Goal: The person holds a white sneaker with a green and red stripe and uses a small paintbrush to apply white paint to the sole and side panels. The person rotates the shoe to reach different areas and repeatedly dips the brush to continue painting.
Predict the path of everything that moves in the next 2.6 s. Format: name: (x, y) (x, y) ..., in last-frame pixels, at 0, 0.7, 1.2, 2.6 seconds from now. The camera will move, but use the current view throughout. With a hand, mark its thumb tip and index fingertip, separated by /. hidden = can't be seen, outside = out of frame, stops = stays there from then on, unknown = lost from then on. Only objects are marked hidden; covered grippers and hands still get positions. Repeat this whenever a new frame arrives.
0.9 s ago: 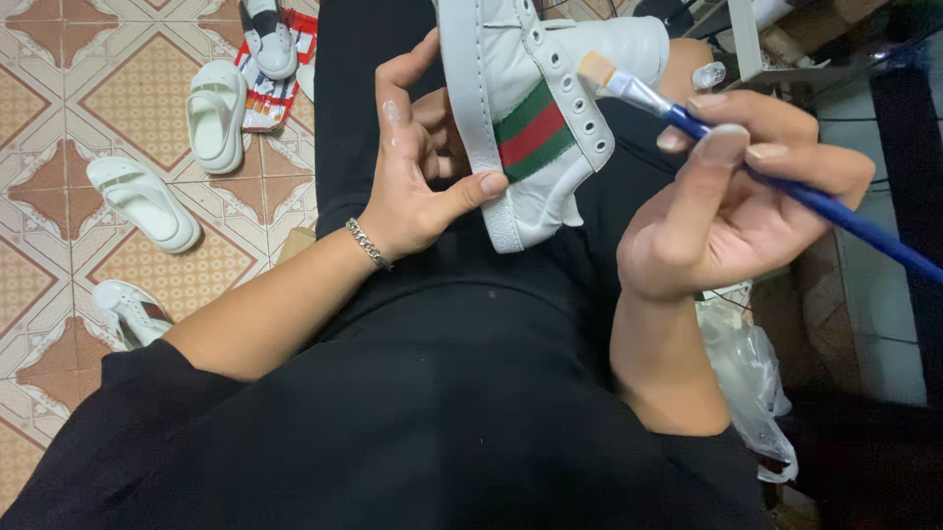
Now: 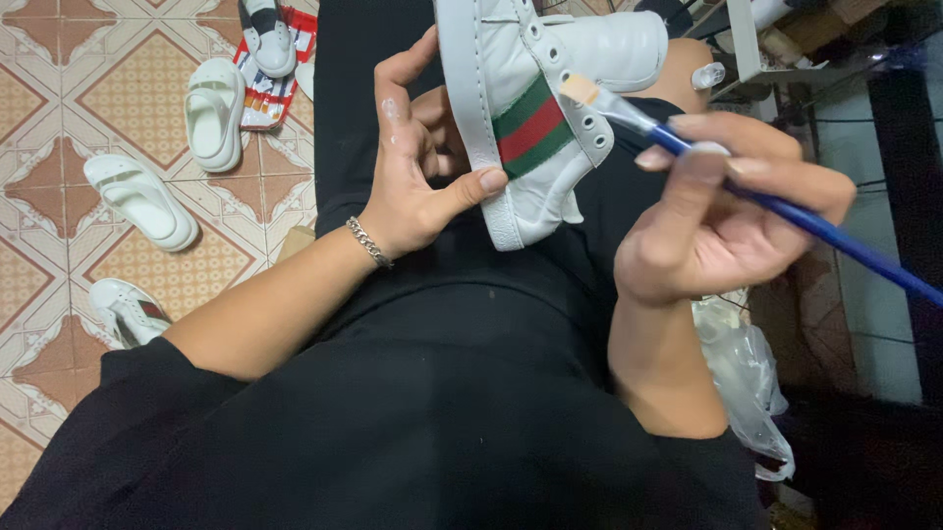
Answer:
white sneaker with green and red stripe: (532, 115) (521, 105) (521, 103) (510, 86)
left hand: (503, 174)/(434, 47) (497, 163)/(428, 42) (496, 161)/(427, 42) (486, 147)/(414, 38)
right hand: (713, 144)/(744, 168) (700, 138)/(728, 173) (723, 146)/(750, 177) (745, 160)/(764, 189)

